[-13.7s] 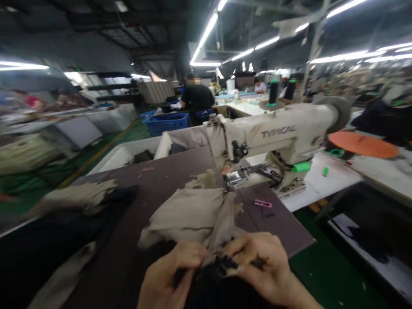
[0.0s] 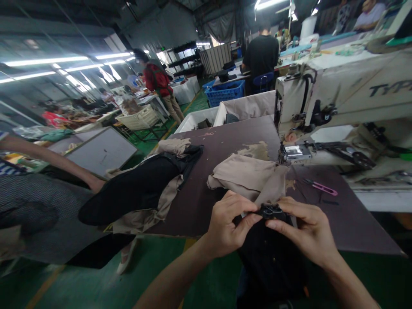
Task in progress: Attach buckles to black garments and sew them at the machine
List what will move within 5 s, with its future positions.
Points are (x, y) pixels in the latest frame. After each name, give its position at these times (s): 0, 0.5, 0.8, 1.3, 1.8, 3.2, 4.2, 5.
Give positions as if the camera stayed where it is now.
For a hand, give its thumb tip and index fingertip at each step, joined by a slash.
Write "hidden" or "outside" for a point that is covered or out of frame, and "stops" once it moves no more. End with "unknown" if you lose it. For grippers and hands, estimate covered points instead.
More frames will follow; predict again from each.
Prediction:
black garment with beige lining: (267, 233) (269, 239) (268, 243) (275, 246) (280, 248) (282, 244) (271, 239) (278, 243)
left hand: (259, 217)/(258, 215) (255, 220)/(261, 219) (257, 225)/(262, 218) (263, 229)/(274, 222) (269, 239)/(281, 225) (272, 237)/(280, 227) (259, 220)/(268, 217) (267, 235)/(274, 220)

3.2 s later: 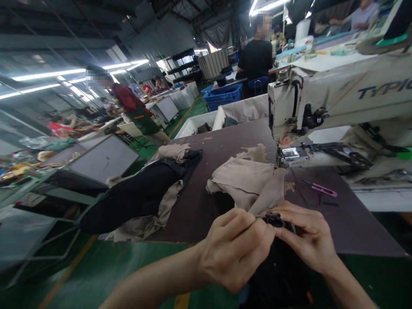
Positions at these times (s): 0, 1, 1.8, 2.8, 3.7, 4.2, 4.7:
black garment with beige lining: (277, 251) (267, 245) (273, 250) (270, 241) (269, 242) (274, 240) (275, 241)
left hand: (266, 244)/(274, 233) (254, 226)/(262, 223) (261, 242)/(268, 226) (261, 231)/(269, 223) (265, 225)/(266, 221) (262, 221)/(267, 217) (265, 223)/(270, 217)

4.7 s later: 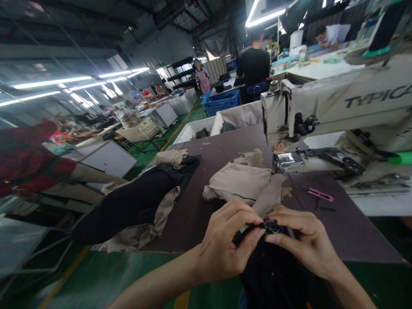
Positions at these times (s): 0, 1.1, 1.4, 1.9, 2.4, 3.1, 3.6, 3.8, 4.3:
black garment with beige lining: (269, 251) (263, 252) (263, 254) (261, 258) (259, 260) (263, 247) (265, 248) (267, 247) (270, 245)
left hand: (259, 232)/(264, 226) (255, 234)/(259, 231) (258, 238)/(261, 228) (252, 243)/(266, 241) (253, 240)/(260, 239) (255, 233)/(258, 229) (266, 237)/(265, 231) (268, 236)/(270, 232) (268, 234)/(268, 227)
right hand: (267, 240)/(266, 235) (275, 241)/(269, 233) (275, 242)/(271, 235) (283, 248)/(274, 243) (283, 247)/(273, 243) (275, 235)/(272, 230) (275, 237)/(272, 230) (277, 238)/(275, 229) (277, 230)/(278, 224)

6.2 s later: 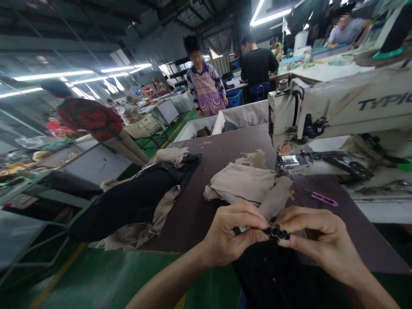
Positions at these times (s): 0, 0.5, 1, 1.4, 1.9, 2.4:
black garment with beige lining: (267, 252) (272, 249) (270, 247) (268, 250) (262, 241) (152, 229)
left hand: (270, 238)/(272, 235) (272, 236)/(272, 231) (267, 231)/(270, 228) (270, 233)/(272, 230) (255, 220)/(262, 218) (99, 141)/(140, 141)
right hand: (280, 241)/(280, 238) (282, 236)/(282, 232) (281, 236)/(280, 229) (281, 237)/(270, 225) (274, 226)/(265, 217) (140, 132)/(146, 144)

